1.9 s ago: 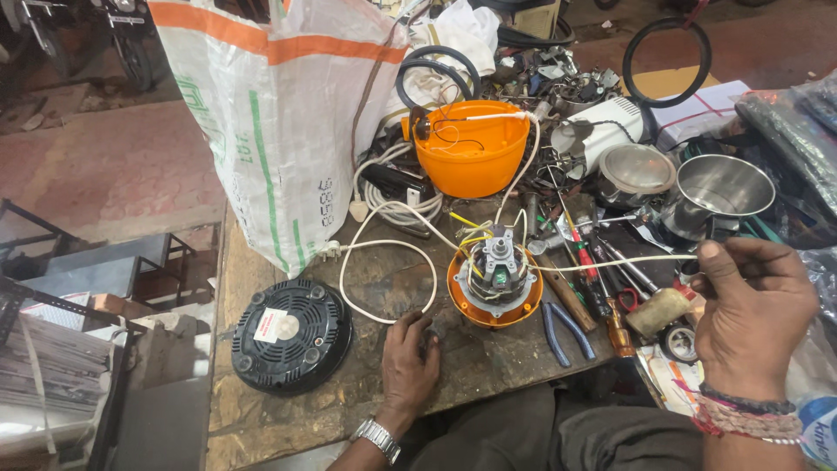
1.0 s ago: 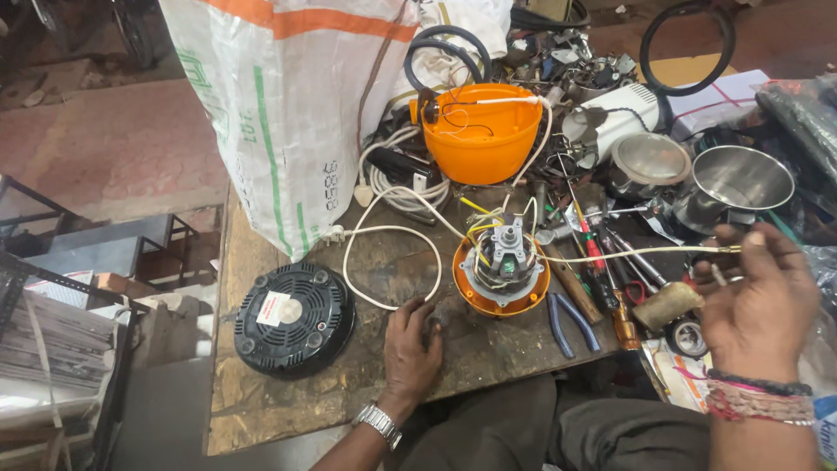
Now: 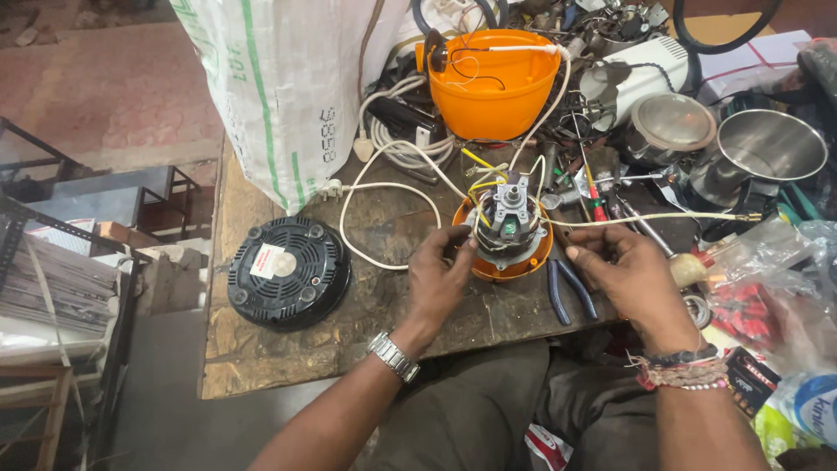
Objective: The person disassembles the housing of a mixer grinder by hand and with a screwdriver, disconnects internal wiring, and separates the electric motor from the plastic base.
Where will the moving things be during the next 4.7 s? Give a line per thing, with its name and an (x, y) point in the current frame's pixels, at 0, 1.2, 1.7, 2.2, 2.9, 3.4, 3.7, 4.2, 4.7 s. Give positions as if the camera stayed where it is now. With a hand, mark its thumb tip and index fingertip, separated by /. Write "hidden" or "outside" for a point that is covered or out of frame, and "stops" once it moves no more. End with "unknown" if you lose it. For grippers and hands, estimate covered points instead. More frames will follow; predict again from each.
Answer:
electric motor with wire leads: (506, 221) (506, 221) (506, 221) (506, 221) (506, 221) (506, 221) (506, 221) (513, 210) (516, 206)
long white sleeved wire: (647, 217) (640, 218) (616, 236) (635, 228) (622, 236) (622, 236) (622, 236) (622, 236) (621, 228)
yellow wire: (480, 162) (480, 162) (479, 161) (480, 111) (476, 152) (478, 144) (478, 144) (472, 142) (519, 120)
left hand: (472, 241)/(465, 230) (464, 207)/(460, 201) (479, 195)/(464, 156) (501, 129)/(494, 115) (511, 79)/(496, 112) (493, 174)/(468, 62) (474, 250)/(451, 153) (522, 257)/(458, 157) (526, 248)/(477, 146)
right hand: (572, 253)/(573, 239) (567, 244)/(569, 233) (572, 201)/(569, 158) (622, 189)/(617, 170) (669, 198)/(670, 181) (654, 215)/(654, 200) (629, 220)/(632, 204) (558, 263)/(566, 237) (545, 267)/(544, 245)

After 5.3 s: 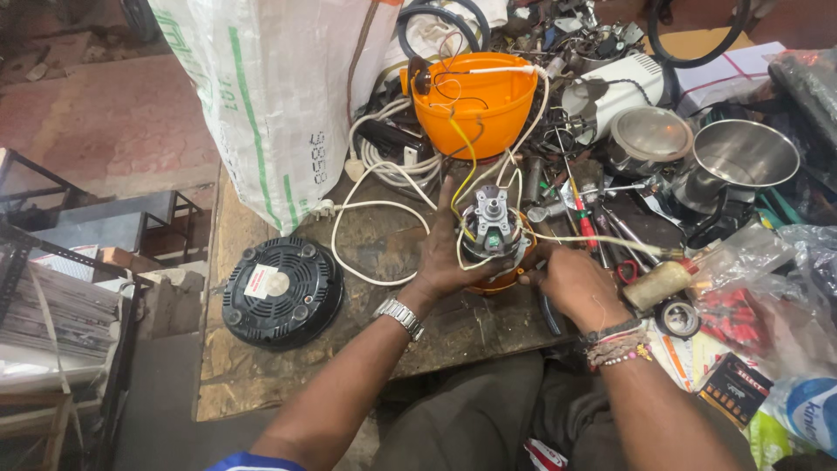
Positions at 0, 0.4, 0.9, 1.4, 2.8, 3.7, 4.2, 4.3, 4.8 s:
electric motor with wire leads: (490, 226) (490, 231) (493, 227) (494, 224) (498, 227) (452, 198) (424, 247) (419, 250) (446, 258)
small round orange plastic motor base: (497, 258) (497, 258) (497, 258) (497, 258) (497, 258) (497, 258) (497, 258) (493, 254) (556, 201)
screwdriver with dark amber handle: hidden hidden hidden hidden (525, 345) (625, 244) (591, 238) (591, 238) hidden
long white sleeved wire: (602, 239) (597, 245) (600, 250) (599, 245) (610, 249) (515, 96) (494, 137) (480, 138) (494, 152)
yellow wire: (471, 157) (489, 170) (515, 180) (519, 170) (522, 178) (436, 104) (406, 152) (397, 159) (416, 185)
left hand: (507, 268)/(443, 179) (508, 268)/(478, 193) (506, 270)/(486, 192) (506, 265)/(482, 189) (514, 263)/(488, 191) (469, 195)/(450, 171) (439, 239)/(385, 202) (433, 241)/(382, 207) (459, 253)/(413, 223)
right hand: (525, 281)/(532, 264) (591, 264)/(600, 250) (585, 264)/(600, 254) (590, 261)/(607, 244) (522, 371)/(538, 337) (641, 265)/(661, 241) (544, 305)/(542, 256) (530, 300)/(529, 265) (572, 247)/(581, 230)

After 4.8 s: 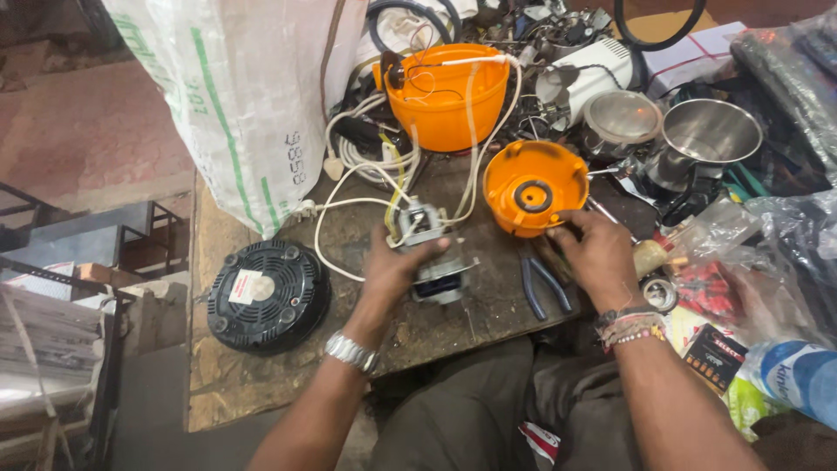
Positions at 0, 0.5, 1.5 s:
electric motor with wire leads: (432, 251) (477, 251) (476, 239)
small round orange plastic motor base: (535, 188) (515, 171) (515, 171)
long white sleeved wire: (472, 144) (496, 201) hidden
yellow wire: (398, 181) (434, 191) (442, 185)
left hand: (444, 245)/(398, 219) (479, 244)/(416, 230) (448, 289)/(419, 251)
right hand: (553, 233)/(561, 216) (550, 217)/(560, 187) (571, 223)/(589, 184)

